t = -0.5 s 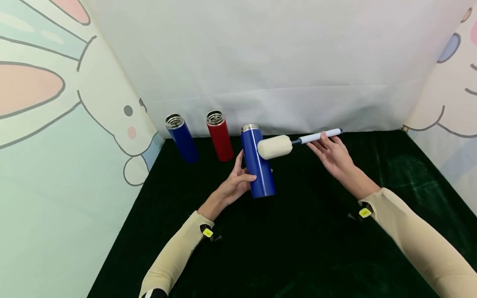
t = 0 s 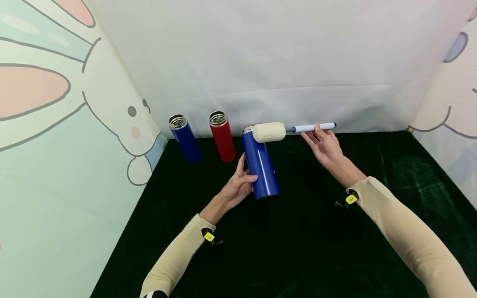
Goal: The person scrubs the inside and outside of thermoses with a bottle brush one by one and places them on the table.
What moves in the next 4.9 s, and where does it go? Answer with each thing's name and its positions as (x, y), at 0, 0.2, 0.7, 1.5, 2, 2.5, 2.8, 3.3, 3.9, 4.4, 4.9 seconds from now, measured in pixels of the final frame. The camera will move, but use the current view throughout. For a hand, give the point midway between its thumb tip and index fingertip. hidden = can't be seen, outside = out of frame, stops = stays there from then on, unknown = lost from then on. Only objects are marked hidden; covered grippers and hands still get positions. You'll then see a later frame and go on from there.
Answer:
white sponge bottle brush: (291, 130) (292, 129) (299, 140) (310, 170) (304, 151) (299, 135) (298, 136) (297, 149) (307, 173) (295, 151) (288, 134)
right hand: (322, 124) (322, 124) (329, 133) (339, 157) (333, 145) (325, 131) (323, 131) (321, 145) (329, 155) (318, 140) (312, 129)

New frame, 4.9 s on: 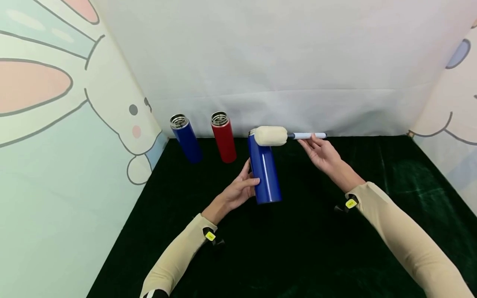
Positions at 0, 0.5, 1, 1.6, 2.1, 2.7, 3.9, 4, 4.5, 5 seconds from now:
blue thermos: (264, 167) (264, 166) (252, 165) (237, 163) (233, 165) (238, 164) (240, 159) (242, 158) (248, 152) (256, 140)
white sponge bottle brush: (290, 136) (297, 142) (302, 164) (307, 170) (300, 166) (293, 173) (313, 175) (315, 174) (322, 175) (322, 176)
left hand: (258, 166) (253, 165) (242, 163) (226, 163) (225, 165) (227, 164) (233, 160) (235, 159) (245, 152) (253, 141)
right hand: (314, 131) (322, 136) (333, 154) (337, 154) (332, 146) (319, 148) (338, 152) (340, 151) stops

